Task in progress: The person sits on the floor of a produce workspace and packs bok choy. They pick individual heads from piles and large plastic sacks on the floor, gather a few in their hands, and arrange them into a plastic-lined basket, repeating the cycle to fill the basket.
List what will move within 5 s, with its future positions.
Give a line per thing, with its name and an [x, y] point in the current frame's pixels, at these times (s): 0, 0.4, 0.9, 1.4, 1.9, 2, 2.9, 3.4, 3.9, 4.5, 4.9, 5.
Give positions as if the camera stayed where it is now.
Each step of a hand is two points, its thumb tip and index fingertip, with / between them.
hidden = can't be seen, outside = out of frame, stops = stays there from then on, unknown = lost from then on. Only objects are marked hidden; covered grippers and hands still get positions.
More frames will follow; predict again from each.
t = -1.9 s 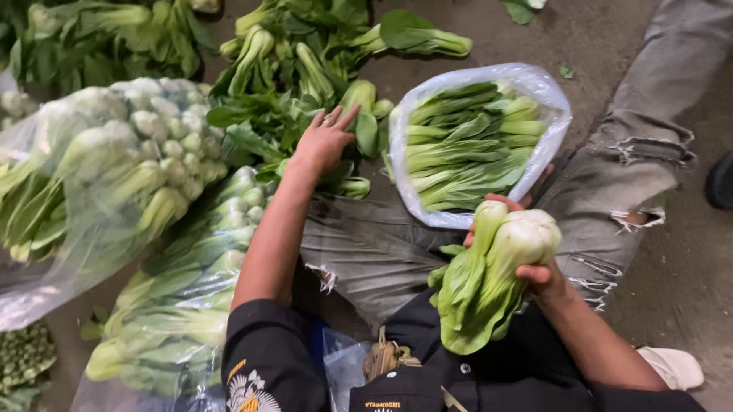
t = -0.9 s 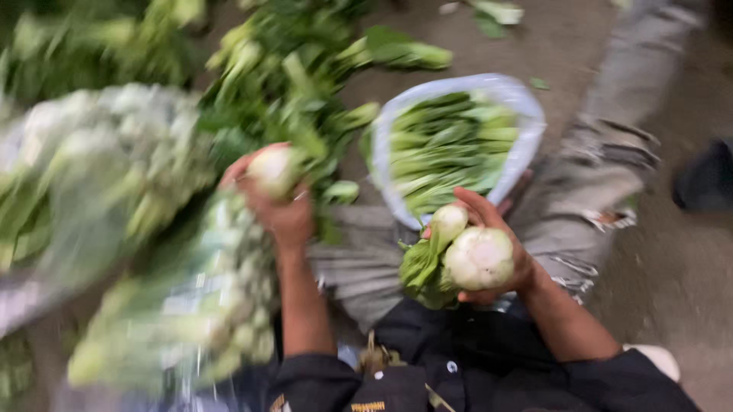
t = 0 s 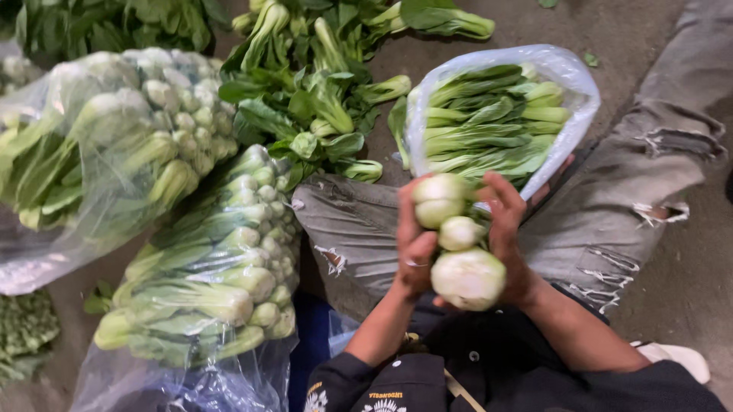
bunch of bok choy: [458, 243] [519, 274] [413, 234] [490, 142] [480, 153] [483, 155] [458, 164] [490, 159] [476, 170] [513, 150] [498, 163] [510, 158]
open plastic bag with rolled rim: [499, 126] [499, 126] [499, 126] [478, 126] [501, 134] [498, 137] [509, 135] [528, 136] [535, 141] [555, 137] [543, 135] [545, 131]
left hand: [438, 234]/[439, 177] [493, 338]/[486, 203] [435, 289]/[428, 234] [480, 184]/[470, 86] [471, 182]/[466, 104] [475, 190]/[464, 109] [460, 170]/[447, 127] [472, 167]/[489, 108] [482, 169]/[481, 131] [499, 145]/[506, 126] [514, 140]/[537, 113] [539, 134]/[561, 103]
right hand: [438, 305]/[484, 200] [498, 334]/[510, 223] [539, 261]/[535, 191] [528, 170]/[535, 159] [492, 193]/[512, 174] [486, 198]/[508, 174] [477, 213]/[486, 201] [515, 173]/[538, 150] [508, 186]/[522, 163] [520, 187]/[531, 171] [558, 184]/[580, 167] [589, 176]/[614, 160]

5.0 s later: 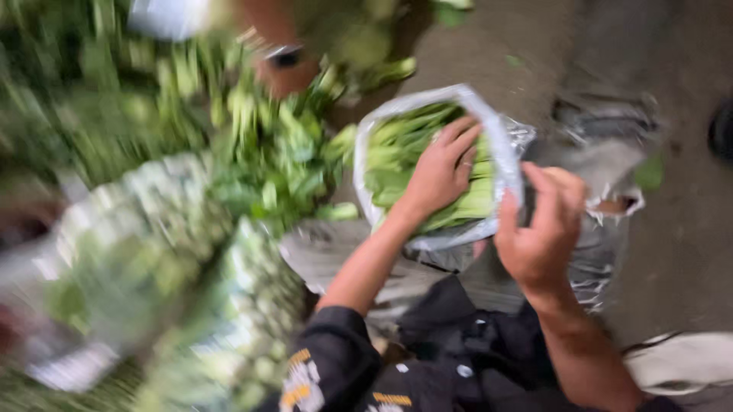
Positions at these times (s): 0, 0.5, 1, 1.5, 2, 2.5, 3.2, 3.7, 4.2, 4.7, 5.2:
bunch of bok choy: hidden hidden hidden hidden [319, 163] [412, 226] [408, 238] [376, 218] [375, 233] [349, 293] [377, 273]
left hand: [467, 153]/[475, 122] [413, 200]/[416, 215] [424, 209]/[435, 215] [372, 178]/[367, 179] [342, 159]/[329, 161] [387, 251]/[369, 204] [292, 200]/[289, 185] [369, 241]/[342, 209] [354, 290]/[290, 267] [390, 311]/[343, 242] [410, 278]/[369, 241]
right hand: [505, 191]/[521, 171] [442, 225]/[424, 140] [477, 199]/[444, 132] [431, 227]/[410, 152] [409, 241]/[384, 186] [408, 231]/[386, 203] [398, 240]/[395, 208] [370, 229]/[381, 146] [384, 253]/[378, 196] [393, 247]/[434, 142] [369, 329]/[356, 217]

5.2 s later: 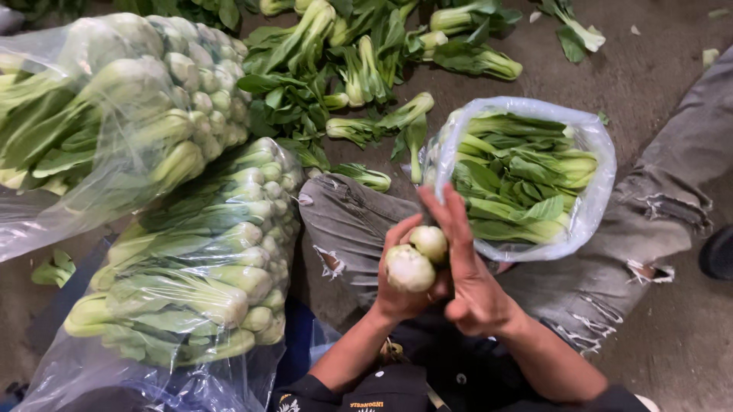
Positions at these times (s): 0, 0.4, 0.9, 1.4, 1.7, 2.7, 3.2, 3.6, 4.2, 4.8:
bunch of bok choy: [417, 259] [473, 270] [510, 259] [501, 274] [509, 269] [482, 291] [436, 281] [425, 251] [454, 268] [530, 291]
handful of slender bok choy: hidden hidden hidden outside outside [371, 138] [360, 133] stops
left hand: [454, 277]/[420, 222] [469, 307]/[450, 228] [333, 37]/[314, 12] outside [402, 18]/outside [364, 171]/[369, 148] [409, 227]/[397, 160] [390, 236]/[410, 194] [410, 234]/[426, 176] [414, 117]/[381, 100]
right hand: [449, 319]/[458, 196] [439, 306]/[456, 205] [495, 288]/[494, 215] [487, 300]/[481, 232] [490, 298]/[490, 230] [465, 310]/[467, 241] [421, 314]/[446, 212] [406, 298]/[437, 208] [415, 330]/[479, 216] [533, 333]/[513, 230]

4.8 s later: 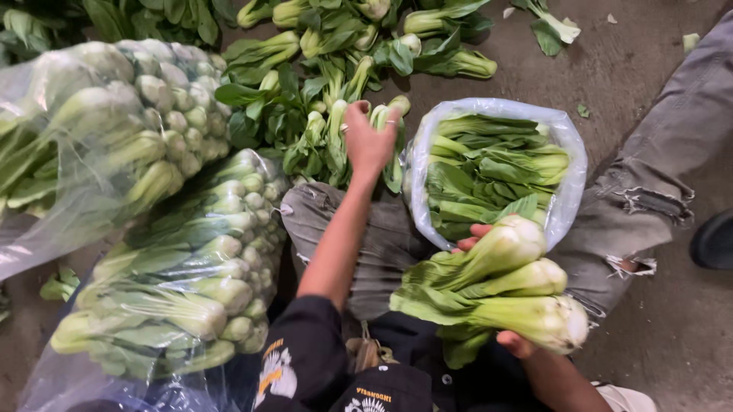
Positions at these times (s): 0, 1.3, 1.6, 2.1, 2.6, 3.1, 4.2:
bunch of bok choy: [504, 292] [412, 291] [478, 299] [472, 306] [529, 290] [593, 263] [465, 196]
left hand: [394, 119]/[361, 105] [358, 261]/[404, 199] [435, 287]/[461, 207] [442, 284]/[453, 231] [497, 273]/[501, 218] [618, 358]/[591, 262] [423, 201]/[424, 190]
right hand: [505, 334]/[488, 230] [394, 337]/[423, 250] [437, 366]/[520, 249] [447, 384]/[505, 263] [526, 358]/[539, 236] [567, 300]/[582, 209] [460, 248]/[450, 161]

